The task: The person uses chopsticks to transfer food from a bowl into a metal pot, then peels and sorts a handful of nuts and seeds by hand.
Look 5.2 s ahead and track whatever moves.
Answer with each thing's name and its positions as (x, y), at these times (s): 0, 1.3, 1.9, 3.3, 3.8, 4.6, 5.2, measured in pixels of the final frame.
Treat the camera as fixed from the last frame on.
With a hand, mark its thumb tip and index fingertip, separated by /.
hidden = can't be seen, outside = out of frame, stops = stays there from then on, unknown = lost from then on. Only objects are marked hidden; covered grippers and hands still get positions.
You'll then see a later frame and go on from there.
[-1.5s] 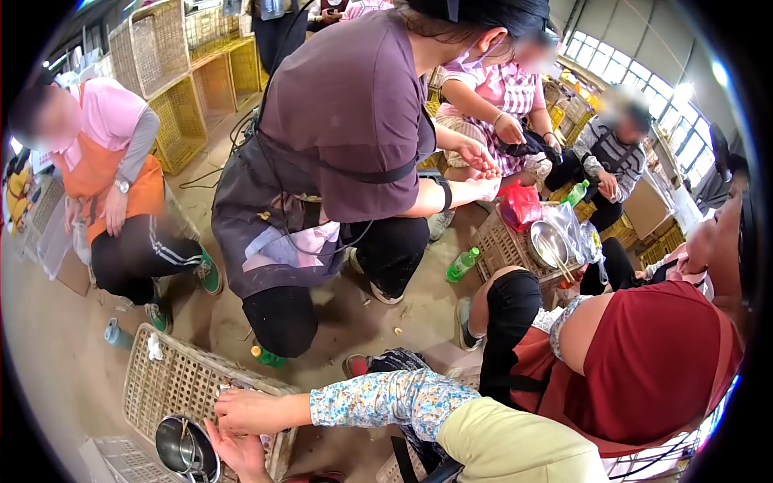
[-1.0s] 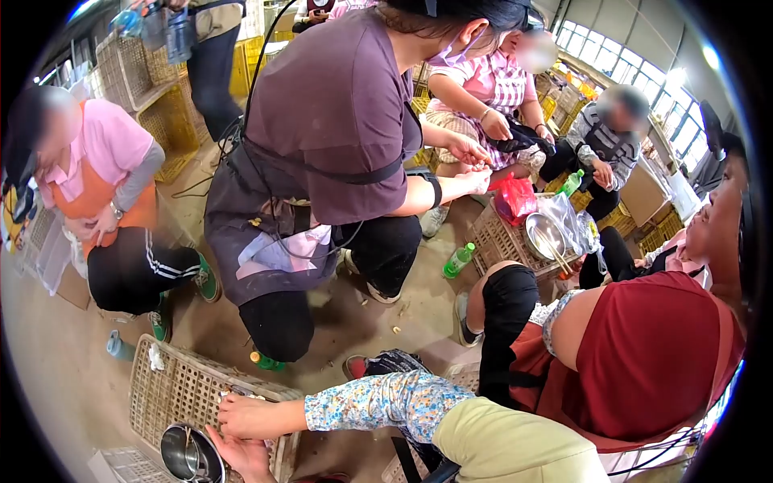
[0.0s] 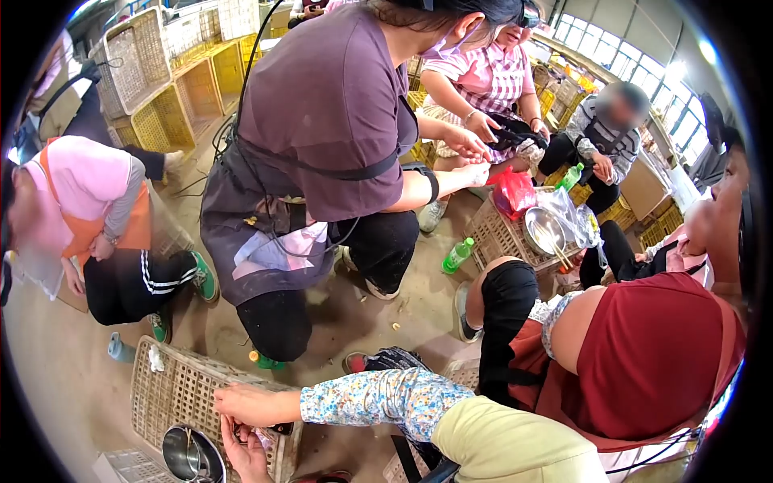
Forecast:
left hand: (220, 420)/(227, 414) (224, 419)/(229, 414) (224, 417)/(229, 413) (226, 417)/(234, 419) (229, 416)/(236, 417) (237, 413)/(242, 411) (240, 413)/(247, 410)

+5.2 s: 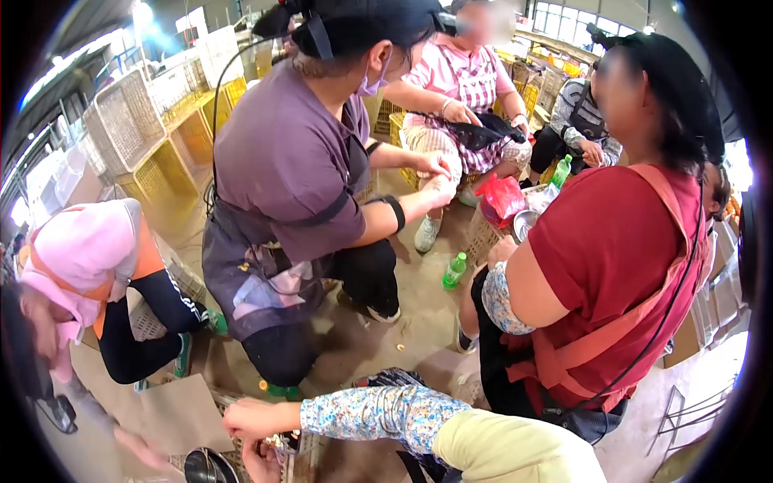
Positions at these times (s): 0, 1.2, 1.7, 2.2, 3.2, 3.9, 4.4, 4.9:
handful of nuts and seeds: (262, 450) (263, 459) (268, 448) (267, 443) (262, 443) (255, 440) (252, 441) (242, 435)
left hand: (247, 433)/(254, 430) (259, 448)/(250, 432) (260, 438)/(257, 428) (258, 433)/(258, 423) (248, 428)/(248, 421) (241, 424)/(246, 421) (237, 426)/(241, 424) (235, 430)/(241, 429)
right hand: (239, 433)/(238, 431) (225, 469)/(219, 465) outside outside (250, 422)/(254, 417) (244, 419)/(248, 417) (245, 423)/(248, 420) (245, 429)/(248, 425)

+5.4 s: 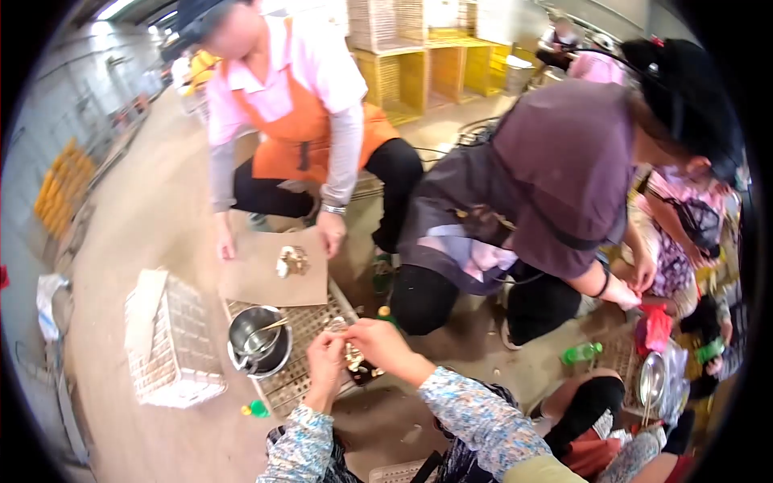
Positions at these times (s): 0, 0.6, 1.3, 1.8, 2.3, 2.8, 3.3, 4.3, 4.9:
handful of nuts and seeds: (337, 331) (338, 349) hidden hidden (335, 360) (339, 354) (338, 355) stops
left hand: (342, 334)/(344, 339) (333, 331)/(335, 338) (334, 332)/(335, 340) (334, 334)/(335, 343) (334, 340)/(331, 347) (339, 337)/(335, 343) (342, 341)/(339, 348) (341, 342)/(341, 343) (341, 349)/(347, 339)
right hand: (351, 341)/(347, 336) (355, 345)/(359, 343) (352, 352)/(354, 350) (350, 351)/(353, 347) (349, 351)/(347, 342) (352, 343)/(353, 338) (352, 349)/(352, 346) (350, 329)/(351, 327) outside

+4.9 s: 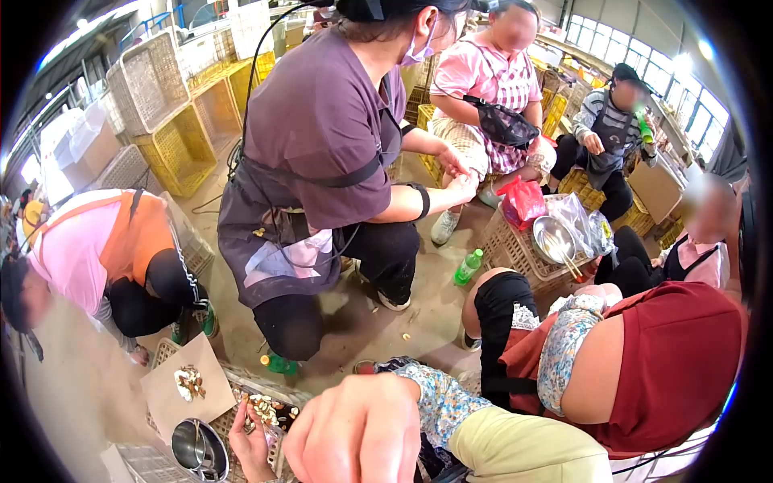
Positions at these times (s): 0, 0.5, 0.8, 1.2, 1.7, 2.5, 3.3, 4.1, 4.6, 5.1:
handful of nuts and seeds: (250, 424) (255, 428) (245, 414) (236, 408) (237, 408) hidden (265, 427) hidden hidden hidden
left hand: (243, 413)/(244, 402) (245, 411)/(246, 399) (232, 408)/(237, 392) (216, 413)/(224, 388) (215, 410)/(225, 385) (259, 402)/(268, 397) (250, 407)/(261, 411) (252, 405)/(257, 411) (246, 404)/(249, 410) (241, 405)/(246, 410)
right hand: outside (249, 416)/(240, 408) (236, 359)/(212, 351) (234, 389)/(227, 385) (237, 390)/(228, 386) (258, 383)/(254, 380) (252, 401)/(258, 397) (268, 413)/(266, 412) (257, 406)/(253, 401) (251, 403)/(250, 400)

